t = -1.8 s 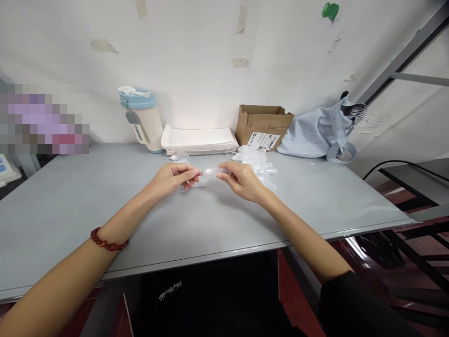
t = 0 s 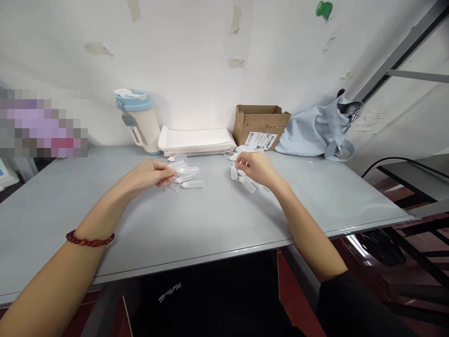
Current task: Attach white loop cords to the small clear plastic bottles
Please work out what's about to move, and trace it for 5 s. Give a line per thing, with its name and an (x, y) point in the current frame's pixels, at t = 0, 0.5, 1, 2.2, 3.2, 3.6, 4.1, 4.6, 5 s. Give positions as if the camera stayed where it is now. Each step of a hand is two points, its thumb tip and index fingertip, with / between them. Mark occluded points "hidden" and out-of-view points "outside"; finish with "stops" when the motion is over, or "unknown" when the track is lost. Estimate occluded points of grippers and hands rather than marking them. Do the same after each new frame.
small clear plastic bottle with white cap and loop cord: (234, 172) (233, 169) (229, 170) (210, 176) (209, 178) stops
left hand: (179, 172)/(175, 180) (170, 170)/(163, 180) unknown
right hand: (238, 166)/(238, 167) (228, 171)/(230, 167) (230, 173)/(226, 167) (214, 177)/(211, 178) (212, 180)/(210, 180) (211, 183)/(209, 183) (208, 182)/(206, 183) (207, 183)/(206, 185) (208, 179)/(207, 183)

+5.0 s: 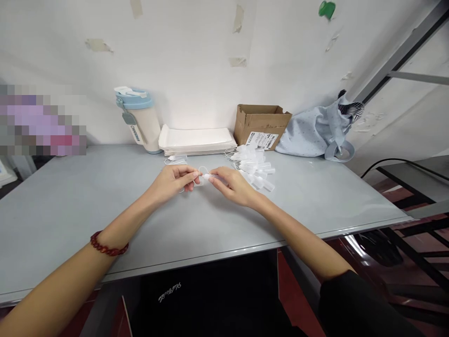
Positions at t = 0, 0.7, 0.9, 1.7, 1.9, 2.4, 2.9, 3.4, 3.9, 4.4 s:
small clear plastic bottle with white cap and loop cord: (208, 177) (210, 177) (210, 179) (210, 182) (210, 182) (211, 176) (211, 179) (189, 163) (184, 165) (184, 165)
left hand: (202, 175)/(200, 182) (204, 180)/(200, 186) (204, 182)/(199, 188) (206, 183)/(201, 190) (207, 184)/(201, 191) (203, 177)/(198, 186) (205, 180)/(200, 189) (181, 163)/(176, 172) (172, 166)/(167, 176) (172, 164)/(165, 175)
right hand: (209, 179)/(208, 182) (210, 176)/(211, 176) (210, 179)/(210, 180) (208, 182)/(207, 183) (207, 183)/(207, 183) (210, 177)/(210, 179) (209, 181)/(208, 181) (225, 175)/(224, 165) (239, 175)/(242, 174) (239, 189)/(248, 186)

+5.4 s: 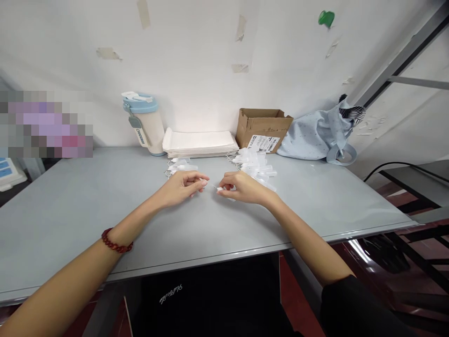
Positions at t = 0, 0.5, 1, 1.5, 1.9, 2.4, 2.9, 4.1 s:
small clear plastic bottle with white cap and loop cord: (224, 190) (223, 193) (222, 195) (218, 186) (217, 186) (217, 186) (216, 186) (224, 177)
left hand: (208, 182)/(209, 183) (203, 178)/(201, 185) (207, 182)/(206, 188) (208, 181)/(207, 187) (209, 181)/(207, 188) (209, 182)/(206, 190) (210, 182)/(206, 190) (212, 184)/(216, 189)
right hand: (219, 193)/(221, 193) (218, 187)/(220, 190) (218, 186)/(219, 190) (216, 184)/(210, 186) (215, 185)/(210, 187) (216, 186)/(210, 187) (216, 187)/(210, 188) (212, 183)/(212, 189)

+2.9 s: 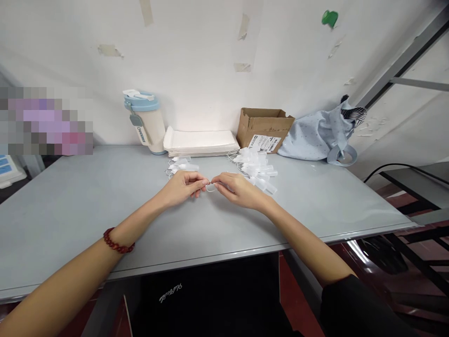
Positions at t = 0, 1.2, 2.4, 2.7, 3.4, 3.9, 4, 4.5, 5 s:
small clear plastic bottle with white cap and loop cord: (217, 185) (226, 176) (219, 184) (218, 185) (219, 186) stops
left hand: (211, 181)/(207, 189) (214, 183)/(217, 188) (206, 180)/(208, 185) (207, 181)/(209, 186) (208, 181)/(210, 187) (208, 181)/(210, 187) (208, 182)/(210, 187) (208, 183)/(207, 190) (212, 186)/(211, 193)
right hand: (217, 186)/(211, 187) (213, 182)/(213, 188) (215, 182)/(218, 190) (216, 182)/(218, 191) (216, 184)/(218, 193) stops

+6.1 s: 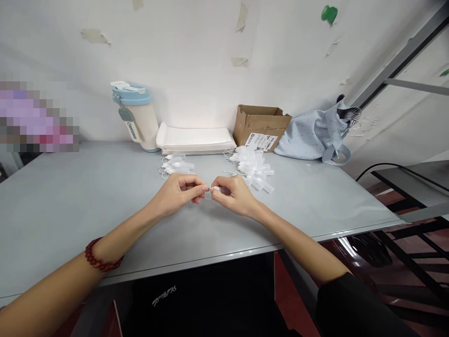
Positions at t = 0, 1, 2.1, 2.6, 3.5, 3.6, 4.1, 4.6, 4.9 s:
small clear plastic bottle with white cap and loop cord: (217, 190) (199, 168) (187, 167) hidden hidden hidden hidden hidden hidden
small clear plastic bottle with white cap and loop cord: hidden hidden (234, 178) (222, 174) (217, 178) stops
left hand: (211, 188)/(206, 196) (185, 168)/(182, 176) (180, 167)/(169, 179) (196, 175)/(198, 173) (201, 181)/(200, 188) (201, 181)/(200, 188) (202, 182)/(201, 189) (203, 185)/(201, 192) (203, 187)/(201, 195)
right hand: (213, 191)/(215, 197) (218, 174)/(221, 182) (240, 181)/(238, 181) (229, 177)/(225, 177) (226, 180)/(221, 180) (225, 180)/(221, 181) (225, 180)/(222, 181) stops

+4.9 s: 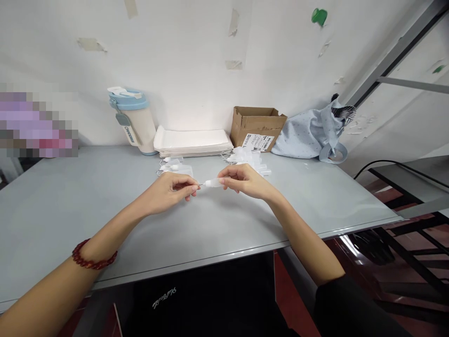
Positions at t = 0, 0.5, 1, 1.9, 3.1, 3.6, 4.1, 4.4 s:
small clear plastic bottle with white cap and loop cord: (214, 183) (213, 187) (211, 188) (211, 191) (212, 186) (178, 160) stops
left hand: (200, 188)/(197, 196) (201, 194)/(199, 202) (201, 195)/(200, 203) (202, 197)/(200, 204) (204, 192)/(203, 200) (169, 159)/(169, 166) unknown
right hand: (220, 180)/(218, 185) (217, 184)/(217, 189) (215, 186)/(215, 191) (213, 186)/(215, 194) (213, 178)/(219, 189) (226, 172)/(229, 176) (247, 183)/(255, 182) (248, 187)/(255, 185)

